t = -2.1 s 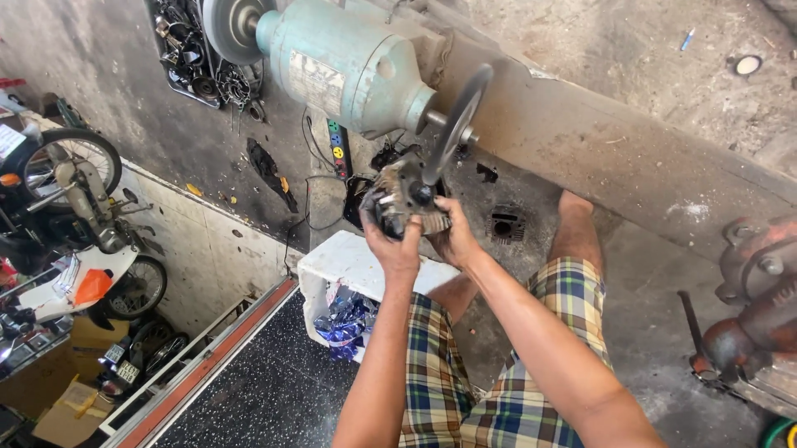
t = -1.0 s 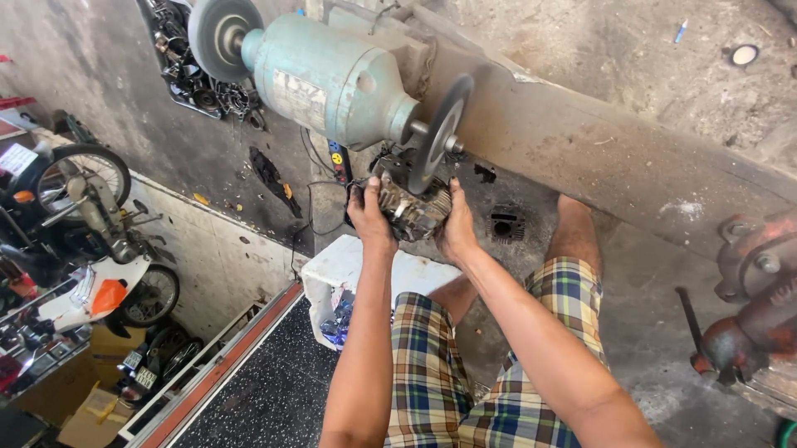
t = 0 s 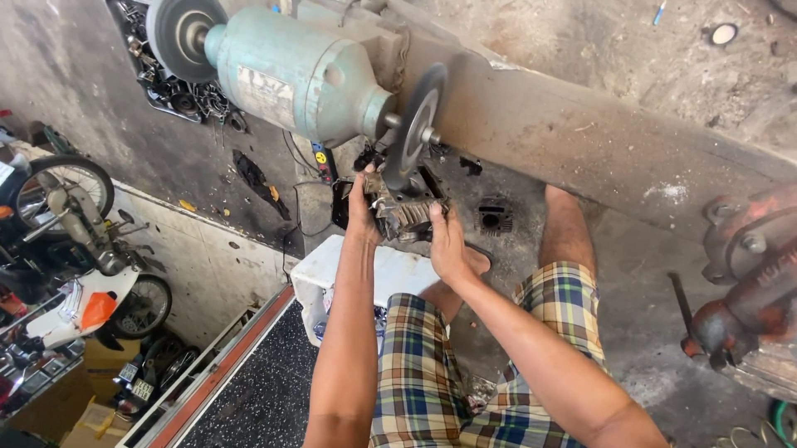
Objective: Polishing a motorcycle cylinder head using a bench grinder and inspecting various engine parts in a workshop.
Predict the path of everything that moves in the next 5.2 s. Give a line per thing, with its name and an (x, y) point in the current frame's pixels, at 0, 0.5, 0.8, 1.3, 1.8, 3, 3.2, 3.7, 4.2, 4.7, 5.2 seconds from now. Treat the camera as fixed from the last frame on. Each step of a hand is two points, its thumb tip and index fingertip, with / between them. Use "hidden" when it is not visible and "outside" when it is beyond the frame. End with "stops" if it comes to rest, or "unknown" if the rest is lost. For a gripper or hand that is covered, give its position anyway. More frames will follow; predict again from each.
finned motorcycle cylinder head: (403, 209) (408, 226) (416, 219) (383, 212) (391, 205) (414, 210) (393, 210) (411, 223) (383, 235) (430, 266) (421, 283)
left hand: (375, 163)/(387, 170) (362, 201)/(377, 203) (376, 190)/(385, 189) (341, 203)/(345, 199) (351, 189)/(351, 190) (380, 202)/(379, 189) (362, 203)/(361, 193) (374, 229)/(371, 212) (360, 252)/(354, 231) (453, 323)/(384, 268) (435, 309)/(392, 276)
right hand: (433, 203)/(445, 206) (451, 217)/(446, 205) (462, 193)/(439, 203) (432, 184)/(402, 191) (429, 183)/(417, 187) (455, 179)/(445, 188) (445, 171)/(431, 180) (472, 189)/(460, 192) (418, 184)/(396, 198) (463, 233)/(439, 218) (434, 225)/(412, 247)

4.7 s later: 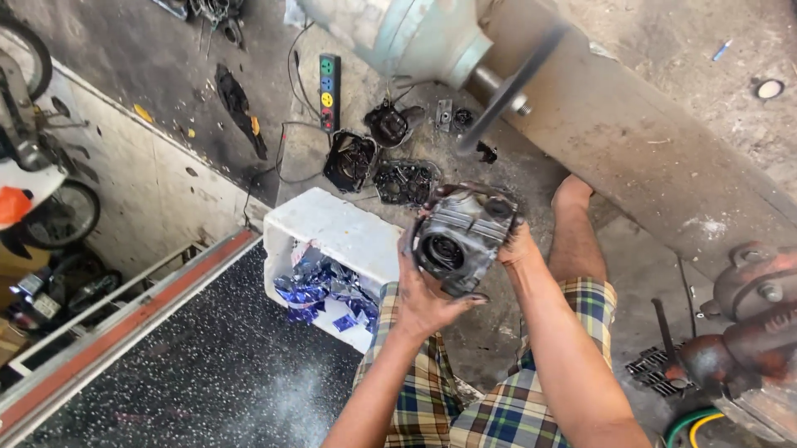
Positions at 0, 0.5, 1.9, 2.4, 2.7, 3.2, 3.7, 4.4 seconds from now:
finned motorcycle cylinder head: (461, 236) (449, 253) (426, 244) (425, 243) (381, 256) (339, 277) (343, 276) (346, 267)
left hand: (489, 301)/(422, 227) (458, 283)/(420, 238) (407, 263)/(420, 242) (412, 269)/(420, 258) (368, 282)/(380, 255) (334, 295)/(347, 268) (331, 300)/(342, 273) (334, 295)/(348, 268)
right hand: (499, 209)/(468, 189) (480, 193)/(442, 212) (403, 211)/(405, 182) (399, 67)/(402, 50) (384, 63)/(392, 54) (366, 46)/(364, 45) unknown

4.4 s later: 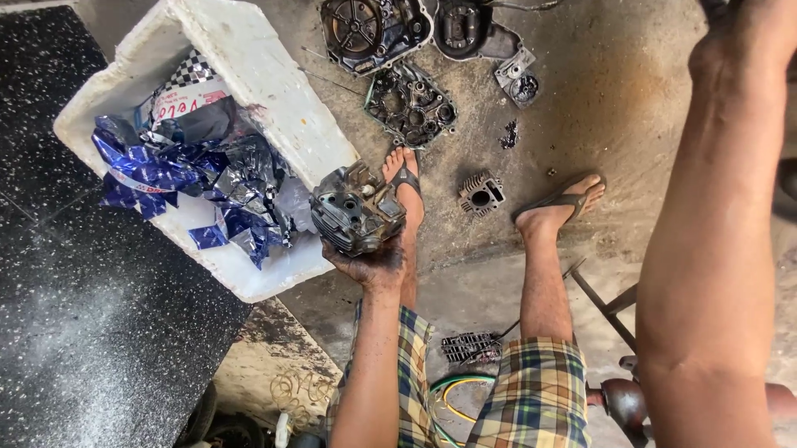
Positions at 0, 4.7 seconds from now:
brown finned cylinder barrel: (481, 194) outside

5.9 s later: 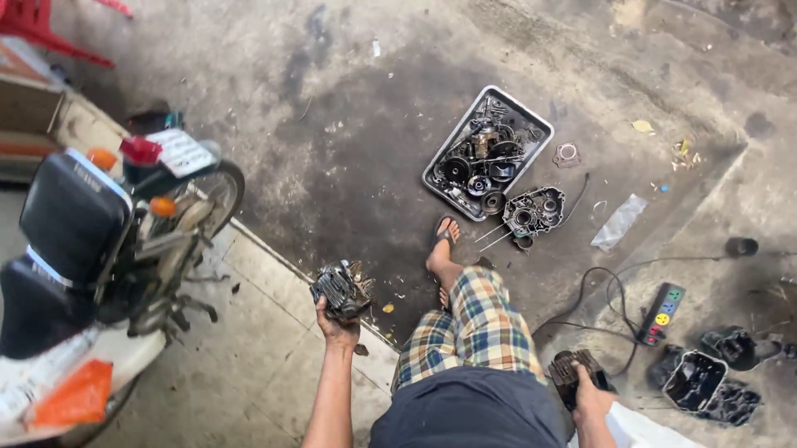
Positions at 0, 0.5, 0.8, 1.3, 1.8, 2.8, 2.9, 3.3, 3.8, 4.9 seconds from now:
finned motorcycle cylinder head: (340, 291) (383, 172) (407, 136) (417, 113) (421, 115) (411, 118) stops
brown finned cylinder barrel: (577, 376) (493, 238) (439, 174) (425, 143) stops
brass-coloured starter motor: (483, 141) (483, 141) (483, 141) (483, 141) (481, 149) (456, 169) (446, 182) (455, 190) (448, 213) (440, 195)
left hand: (324, 298)/(338, 284) (391, 158)/(369, 162) (420, 135)/(391, 119) (422, 127)/(413, 96) (423, 121)/(420, 100) (430, 149)/(432, 137) (443, 155)/(447, 143) (462, 178)/(469, 165) (454, 197)/(460, 190) (448, 199)/(442, 190)
right hand: (574, 365)/(599, 387) (473, 238)/(514, 241) (425, 180)/(455, 161) (417, 144)/(425, 129) (465, 142)/(481, 144) (476, 143)/(470, 144) (465, 157)/(464, 154) (468, 197)/(474, 186) (457, 208)/(465, 204) (464, 203)/(469, 203)

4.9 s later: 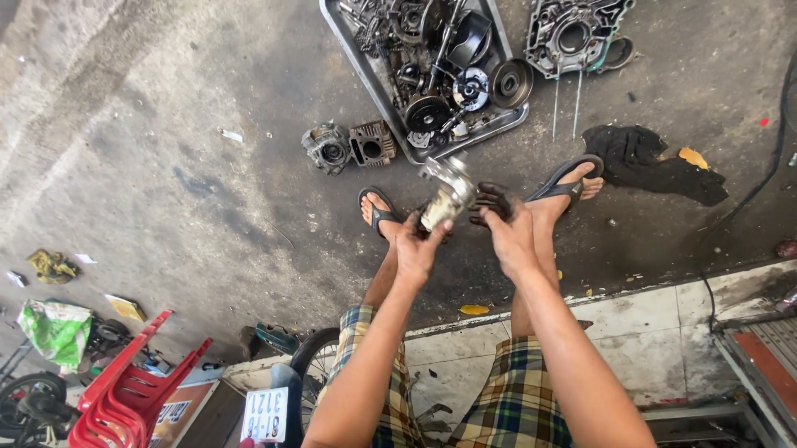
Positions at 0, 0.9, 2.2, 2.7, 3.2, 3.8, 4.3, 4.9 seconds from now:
brass-coloured starter motor: (446, 194) outside hidden hidden hidden hidden hidden hidden
left hand: (453, 226)/(435, 217) outside outside outside outside outside outside outside
right hand: (476, 208)/(481, 193) outside unknown

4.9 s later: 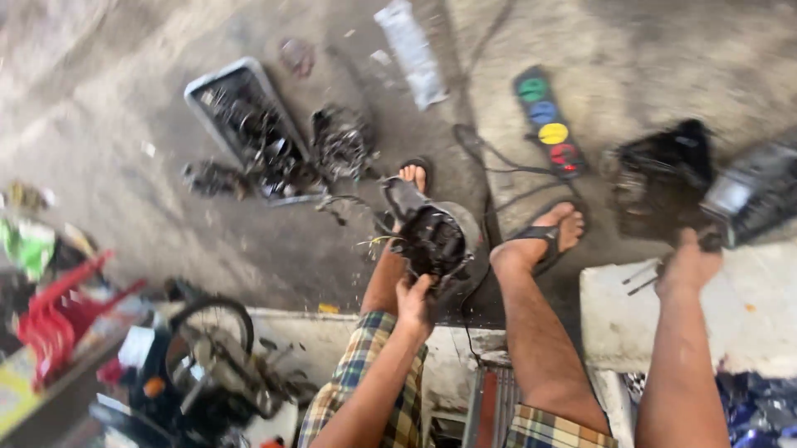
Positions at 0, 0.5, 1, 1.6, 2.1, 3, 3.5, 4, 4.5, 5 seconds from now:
stator cover with wires: (435, 236) (389, 247) (349, 251) (302, 263) (300, 265) (304, 268) (293, 269) (281, 272) (289, 270) (268, 210)
oily dark clutch cover: (659, 182) (643, 186) (520, 181) (324, 106) (303, 113) (256, 129) stops
crankcase half with long studs: (756, 190) (637, 194) (540, 197) (365, 158) (268, 136) (224, 187) (243, 180) (270, 167) (279, 155) (279, 155)
left hand: (427, 278)/(423, 260) (389, 280)/(392, 274) (353, 281)/(355, 276) (310, 286)/(315, 283) (307, 283)/(311, 279) (313, 286)/(316, 282) (302, 287)/(305, 287) (289, 285)/(292, 289) (297, 289)/(301, 291) (278, 231)/(285, 233)
right hand: (687, 228)/(694, 229) (670, 229)/(694, 235) (580, 229)/(604, 234) (347, 81)/(363, 72) (323, 156)/(320, 138) (286, 219)/(292, 224) (294, 218)/(292, 218) (301, 207)/(299, 198) (364, 176)/(368, 156) (367, 291)/(375, 284)

